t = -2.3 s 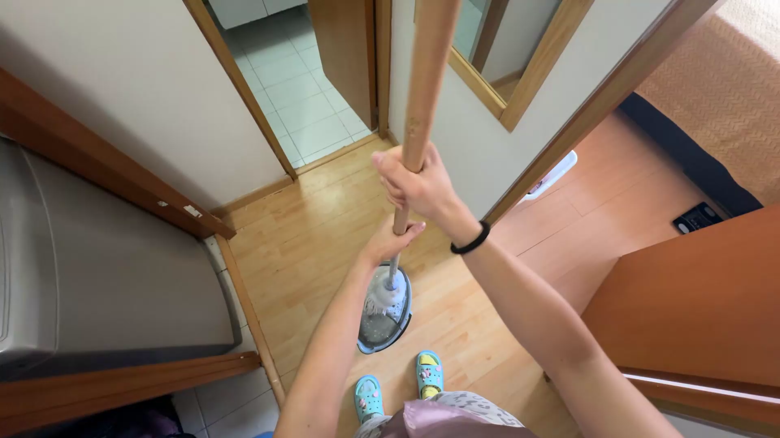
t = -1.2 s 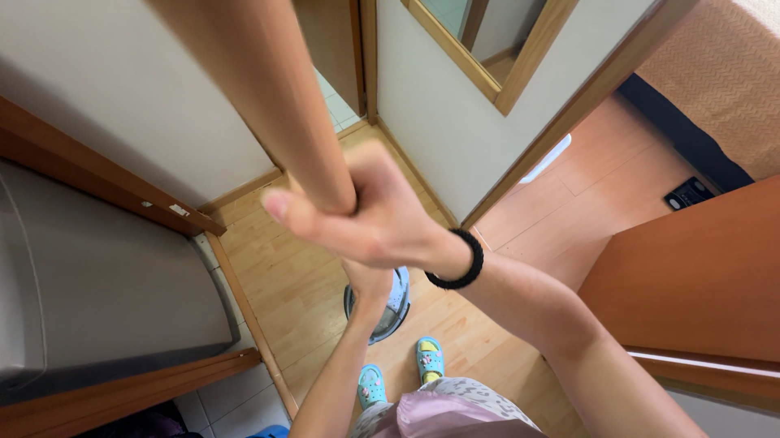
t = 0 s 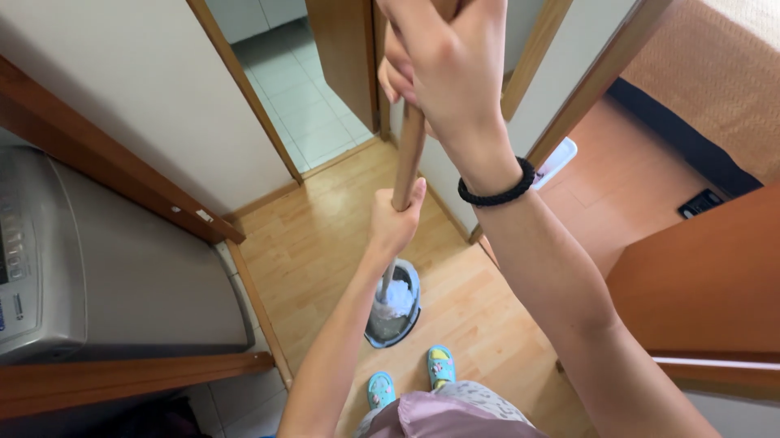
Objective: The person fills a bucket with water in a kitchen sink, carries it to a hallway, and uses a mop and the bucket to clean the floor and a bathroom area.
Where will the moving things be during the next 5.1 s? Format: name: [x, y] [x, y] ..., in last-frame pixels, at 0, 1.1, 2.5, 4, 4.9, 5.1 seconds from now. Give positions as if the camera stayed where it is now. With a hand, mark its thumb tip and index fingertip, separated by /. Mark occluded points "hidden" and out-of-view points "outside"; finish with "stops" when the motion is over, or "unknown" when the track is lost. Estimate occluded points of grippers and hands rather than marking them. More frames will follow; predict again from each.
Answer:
mop with wooden and grey handle: [401, 201] [401, 209] [391, 196] [407, 192] [381, 220] [371, 231]
left hand: [423, 181]/[410, 217] [416, 202]/[412, 227] [416, 210]/[400, 229] [427, 220]/[422, 229] [394, 225]/[385, 212] [379, 218]/[380, 215]
right hand: outside/[396, 30] [360, 113]/[412, 144] [363, 79]/[385, 123] [398, 105]/[415, 141] [352, 215]/[362, 221] [363, 217]/[357, 189]

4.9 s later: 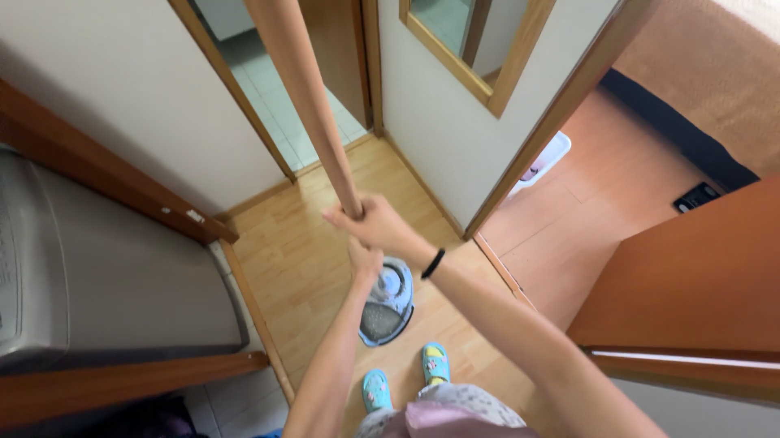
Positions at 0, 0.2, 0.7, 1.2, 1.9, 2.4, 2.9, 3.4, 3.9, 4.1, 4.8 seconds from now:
mop with wooden and grey handle: [358, 221] [350, 232] [325, 240] [305, 254] [338, 263] [320, 299] [197, 354] [204, 357] [229, 358] stops
left hand: [377, 225]/[368, 211] [360, 219]/[363, 215] [336, 208]/[343, 244] [312, 211]/[324, 252] [349, 243]/[349, 270] [342, 289]/[340, 293] [210, 331]/[212, 336] [245, 332]/[220, 373] outside outside outside
right hand: [328, 217]/[340, 223] [333, 221]/[330, 192] [397, 165]/[377, 170] [421, 149]/[398, 165] [428, 174]/[408, 191] [408, 202]/[399, 219] [273, 276]/[273, 283] [239, 326]/[244, 327] [289, 403]/[296, 411] outside outside/[319, 436]

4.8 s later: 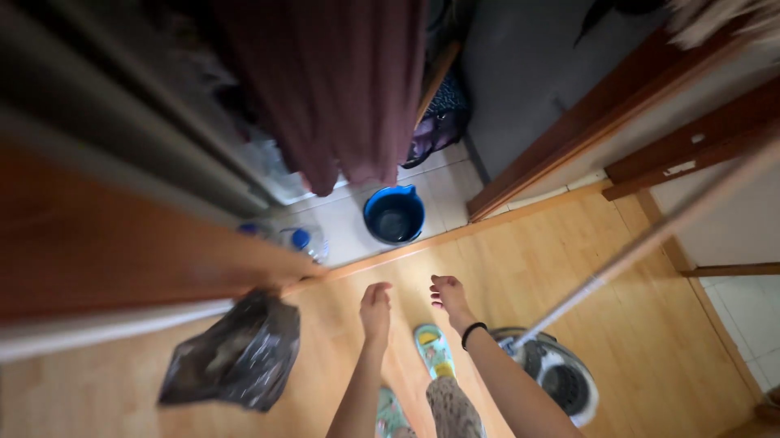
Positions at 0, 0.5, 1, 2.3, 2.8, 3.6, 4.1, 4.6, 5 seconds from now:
blue plastic bucket: [394, 215] [400, 219] [414, 279] outside outside outside hidden outside outside
left hand: [383, 290]/[391, 288] [370, 303]/[377, 302] [375, 354]/[375, 356] outside outside outside outside outside outside
right hand: [434, 276]/[434, 280] [407, 241]/[409, 244] [441, 303]/[439, 307] outside outside unknown

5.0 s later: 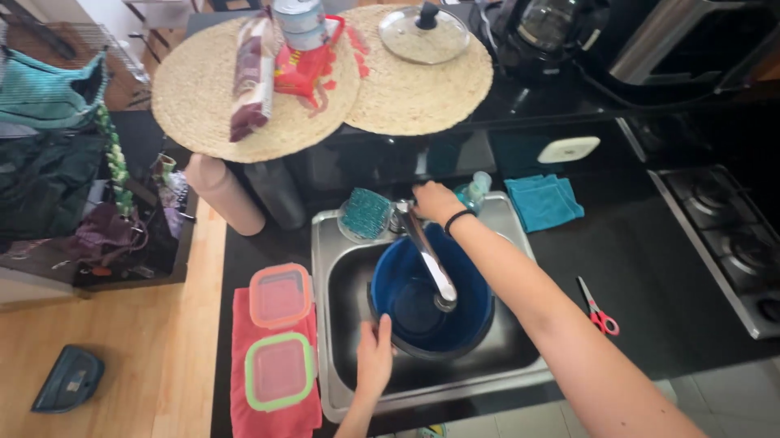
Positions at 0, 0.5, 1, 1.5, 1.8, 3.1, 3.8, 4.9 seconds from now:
left hand: [385, 318]/[384, 332] [384, 320]/[385, 331] [379, 320]/[379, 333] [353, 381]/[350, 371] outside outside outside outside
right hand: [415, 207]/[418, 196] [427, 210]/[413, 202] [422, 206]/[414, 202] [475, 256]/[474, 225] outside outside outside outside

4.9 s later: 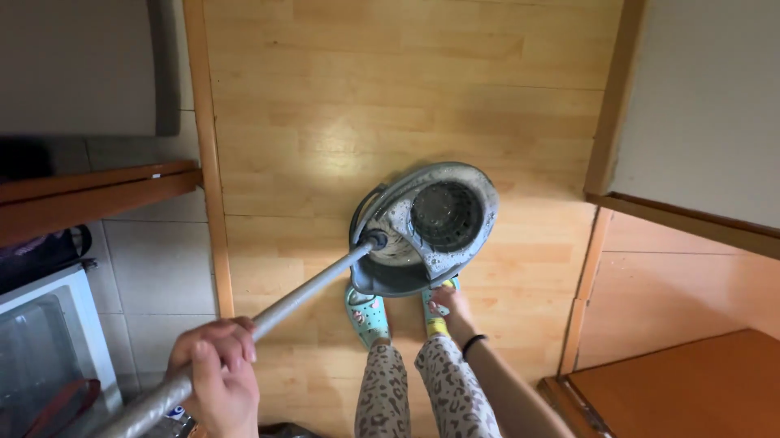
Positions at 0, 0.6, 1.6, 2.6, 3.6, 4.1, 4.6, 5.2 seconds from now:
mop with wooden and grey handle: [165, 395] [226, 383] [523, 247] [364, 305] hidden hidden hidden hidden
grey mop bucket with wringer: [422, 230] [411, 227] [446, 226] [414, 255] stops
left hand: [195, 348]/[223, 338] [229, 362]/[248, 353] [488, 219]/[478, 216] [396, 218]/[396, 241] unknown
right hand: [441, 288]/[436, 286] [388, 289]/[388, 286] [403, 286]/[418, 273] [370, 287]/[397, 206] [486, 270]/[467, 229] unknown

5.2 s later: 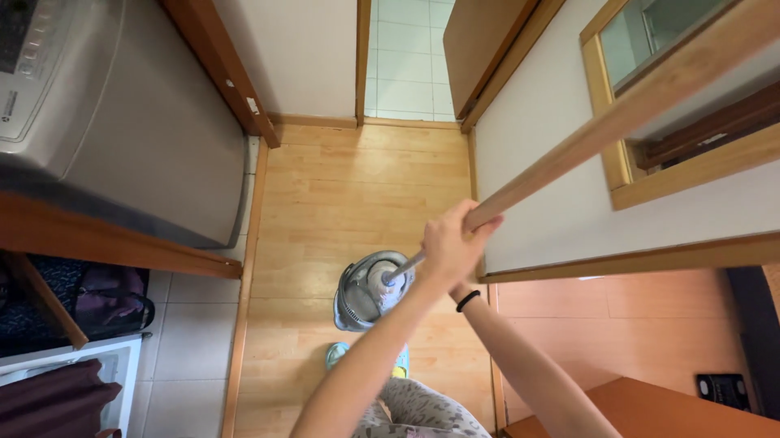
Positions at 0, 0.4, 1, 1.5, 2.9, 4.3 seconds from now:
mop with wooden and grey handle: [470, 223] [449, 213] [441, 208] [455, 216] [273, 331] [296, 293]
grey mop bucket with wringer: [373, 291] [373, 291] [373, 291] [373, 291] [373, 291] [375, 268]
left hand: [501, 225]/[487, 214] [478, 215]/[451, 223] [460, 195]/[448, 207] [478, 209]/[461, 224] [336, 292]/[339, 286] [359, 266]/[366, 273]
right hand: [441, 223]/[436, 219] [421, 239]/[422, 225] [407, 225]/[409, 229] [416, 227]/[417, 219] [439, 247]/[438, 254] [434, 251]/[422, 261]

